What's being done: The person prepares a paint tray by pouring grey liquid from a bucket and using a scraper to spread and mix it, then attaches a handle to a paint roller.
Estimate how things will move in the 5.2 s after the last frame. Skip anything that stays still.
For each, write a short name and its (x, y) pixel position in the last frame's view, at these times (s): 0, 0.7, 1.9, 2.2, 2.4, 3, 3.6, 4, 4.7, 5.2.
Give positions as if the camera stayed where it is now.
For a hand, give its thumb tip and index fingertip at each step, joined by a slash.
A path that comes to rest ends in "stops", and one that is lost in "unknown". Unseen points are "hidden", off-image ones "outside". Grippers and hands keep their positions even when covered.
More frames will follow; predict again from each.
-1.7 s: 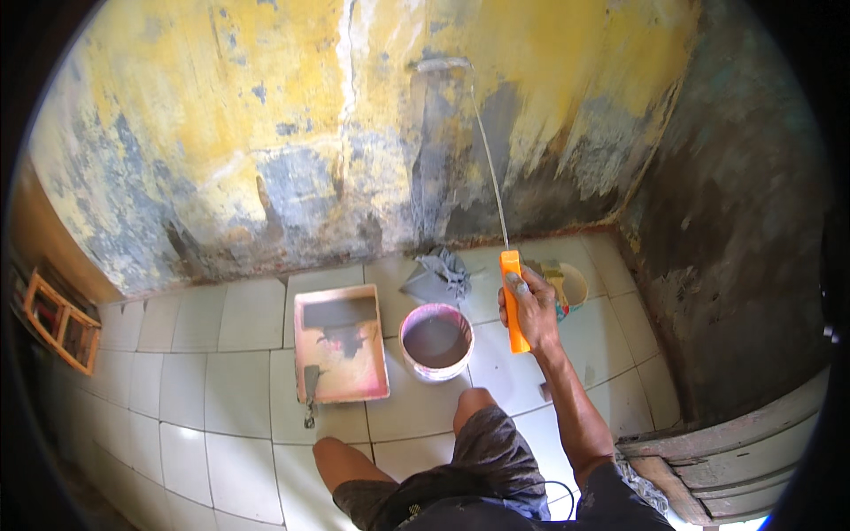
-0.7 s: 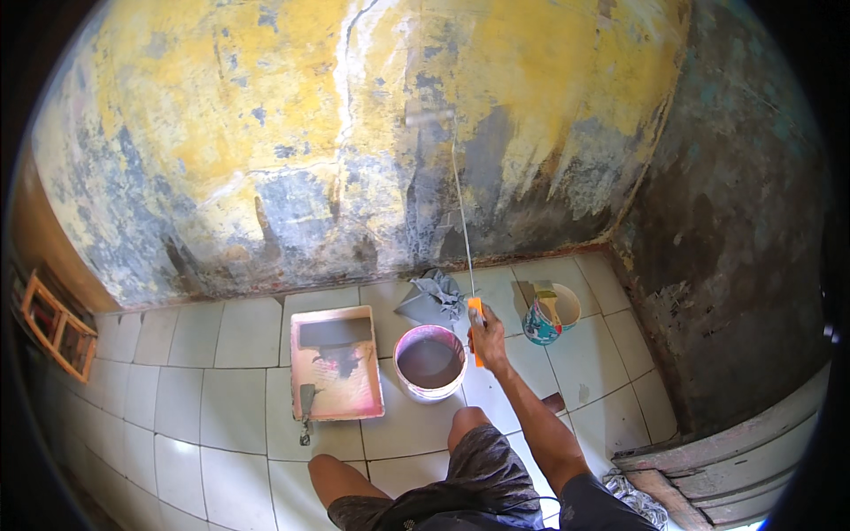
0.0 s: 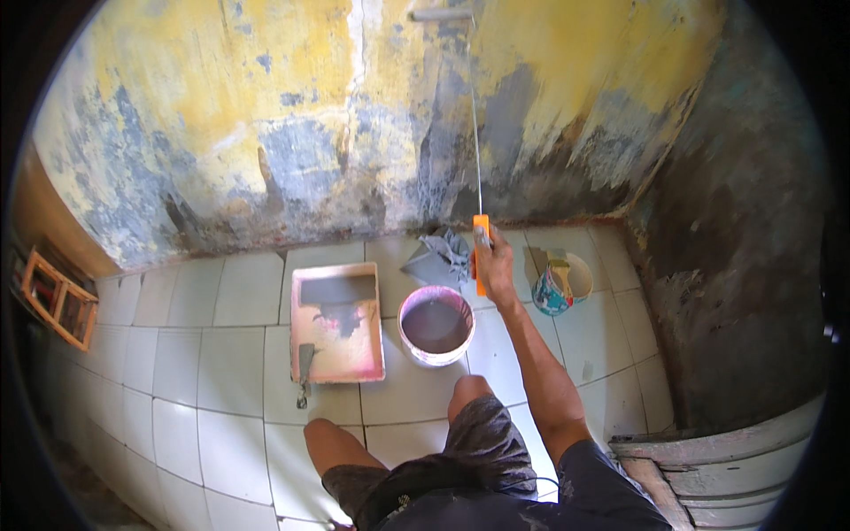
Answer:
paint roller with orange handle: (481, 223) (535, 395) (545, 396) (552, 395) (559, 394) (536, 390) (545, 412) (574, 418) (570, 411) (564, 389)
grey plastic bag: (440, 258) (440, 258) (460, 252) (482, 262) (503, 284) (507, 303) (507, 303) (493, 306) (498, 310) (499, 311)
right hand: (478, 230)/(473, 233) (526, 405)/(532, 401) (536, 408)/(541, 403) (543, 404)/(547, 406) (554, 402)/(550, 406) (535, 406)/(532, 400) (539, 429)/(540, 422) (565, 429)/(564, 428) (563, 420)/(561, 420) (554, 399)/(554, 399)

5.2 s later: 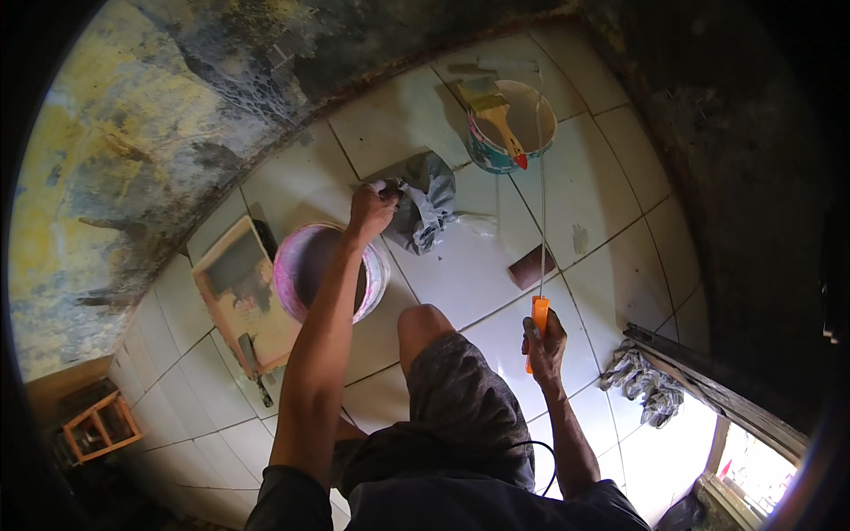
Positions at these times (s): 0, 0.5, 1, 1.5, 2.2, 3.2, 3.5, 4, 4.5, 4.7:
paint roller with orange handle: (541, 307) (525, 329) (353, 406) (349, 398) (409, 404) (404, 322) stops
left hand: (397, 193)/(396, 193) (398, 253)/(388, 236) (294, 408)/(291, 401) (342, 384)/(355, 380) (316, 381)/(322, 374) (311, 424)/(313, 414) (309, 419)/(312, 413) (295, 399)/(298, 393) (254, 357)/(255, 352) (258, 304)/(256, 291)
right hand: (529, 320)/(532, 315) (521, 339)/(530, 317) (385, 407)/(379, 384) (370, 404)/(372, 387) (442, 407)/(435, 379) (430, 318)/(428, 303) (420, 287)/(432, 261) (428, 175)/(432, 179) (447, 199)/(447, 197) (449, 211)/(449, 203)

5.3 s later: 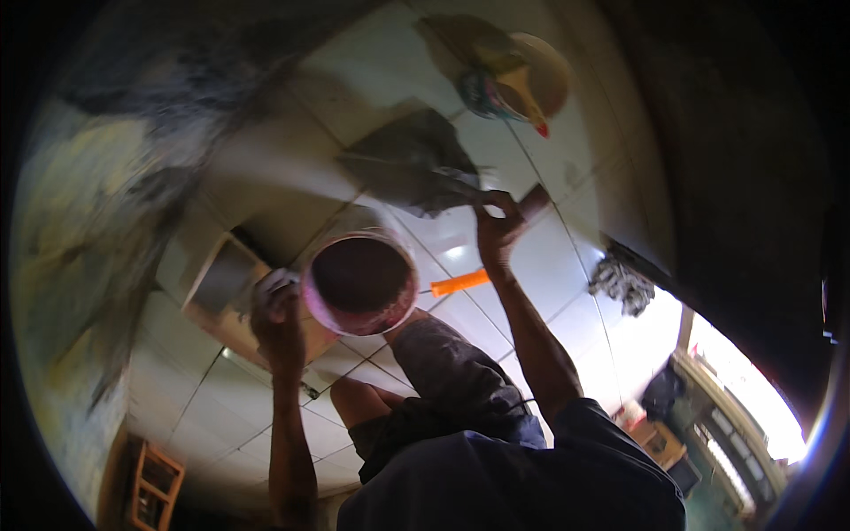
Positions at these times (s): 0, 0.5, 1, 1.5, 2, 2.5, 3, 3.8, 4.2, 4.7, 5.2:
small metal safety pin: hidden hidden hidden hidden hidden hidden hidden (437, 432) (430, 443) (431, 451) (432, 442)
left hand: (283, 295)/(279, 284) (227, 371)/(222, 358) (291, 440)/(283, 435) (330, 440)/(322, 440) (345, 447)/(337, 446) (342, 451)/(335, 450) (338, 443)/(330, 440) (441, 444)/(442, 432) (431, 451)/(432, 441) (434, 458)/(431, 446) (428, 460)/(423, 451)
right hand: (474, 199)/(482, 195) (593, 269)/(569, 254) (588, 264)/(603, 260) (597, 269)/(598, 269) (590, 204)/(593, 204) (567, 235)/(567, 233) (564, 239)/(564, 237) (449, 428)/(444, 429) (440, 444)/(436, 441) (438, 448)/(436, 450) (444, 442)/(442, 441)

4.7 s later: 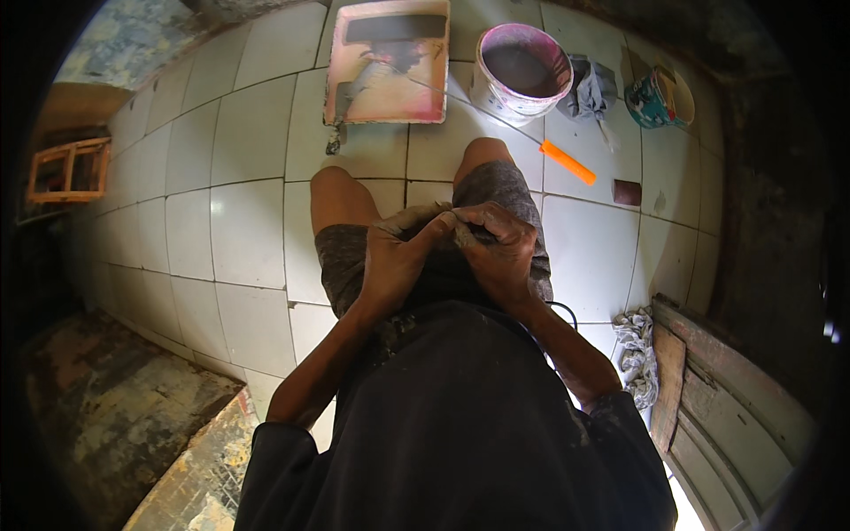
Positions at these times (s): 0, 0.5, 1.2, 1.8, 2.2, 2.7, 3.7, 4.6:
small metal safety pin: (450, 211) (463, 204) (458, 262) (464, 261) (471, 249) (465, 252) (452, 251) (450, 254)
left hand: (446, 220)/(451, 213) (431, 222)/(433, 213) (427, 283)/(427, 270) (431, 281)/(431, 270) (430, 255)/(426, 247) stops
right hand: (455, 226)/(458, 215) (471, 225)/(476, 214) (472, 270)/(472, 265) (474, 262)/(469, 261) (479, 253)/(476, 250) (467, 261)/(468, 254) (459, 261)/(461, 259) (453, 259)/(459, 256)

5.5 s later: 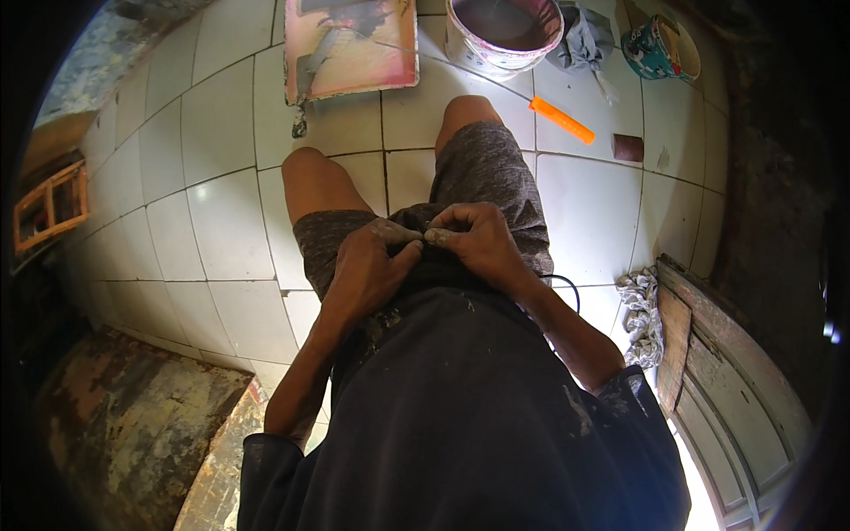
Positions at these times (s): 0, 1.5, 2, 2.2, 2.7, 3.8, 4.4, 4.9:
white and pink bucket: (502, 29) (502, 29) (502, 29) (502, 29) (502, 29) (502, 29) (507, 15) (501, 9)
left hand: (415, 248)/(412, 236) (431, 239)/(417, 234) (431, 243)/(416, 238) (430, 242)/(416, 240) (431, 241)/(419, 241) (385, 197)/(363, 194) (392, 84)/(399, 83) (410, 59)/(404, 53)
right hand: (435, 234)/(436, 229) (445, 218)/(446, 220) (442, 225)/(442, 227) (439, 222)/(438, 225) (432, 220)/(441, 230) (542, 96)/(520, 95) (539, 61)/(539, 66) (543, 56)/(546, 60)

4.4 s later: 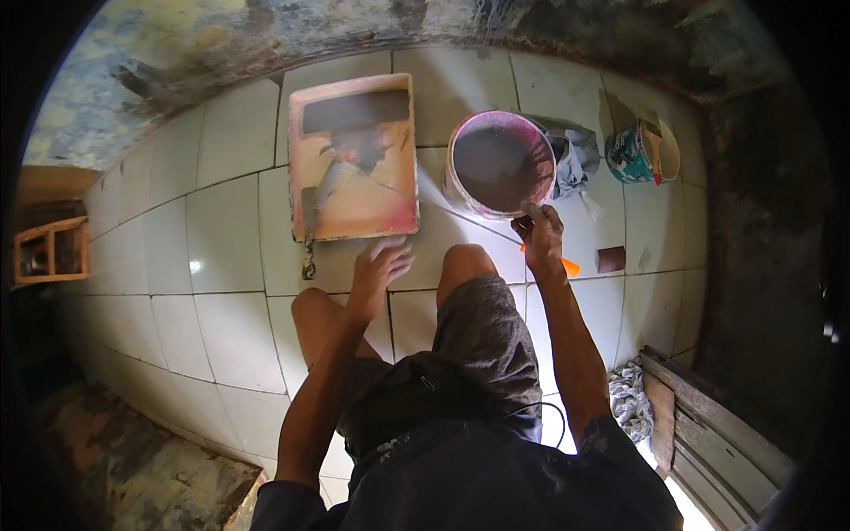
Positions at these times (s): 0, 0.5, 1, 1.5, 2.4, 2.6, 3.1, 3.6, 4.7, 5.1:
white and pink bucket: (499, 165) (500, 169) (498, 167) (489, 148) (466, 123) (454, 115) (451, 111) (462, 99) (483, 136) (483, 136)
left hand: (395, 246)/(400, 239) (409, 210)/(403, 199) (425, 188)/(428, 180) (441, 194)/(435, 142) (406, 152)/(433, 145) (398, 144)/(429, 136) (395, 143)/(432, 138) (376, 134)/(412, 140) (354, 211)/(315, 211) (315, 241)/(310, 252)
right hand: (527, 206)/(528, 209) (531, 203)/(534, 205) (530, 202)/(529, 203) (528, 170)/(528, 173) (476, 79)/(488, 85) (450, 59)/(465, 65) (432, 49)/(446, 52) (484, 67)/(485, 75) (511, 245)/(526, 216) (524, 270)/(529, 264)

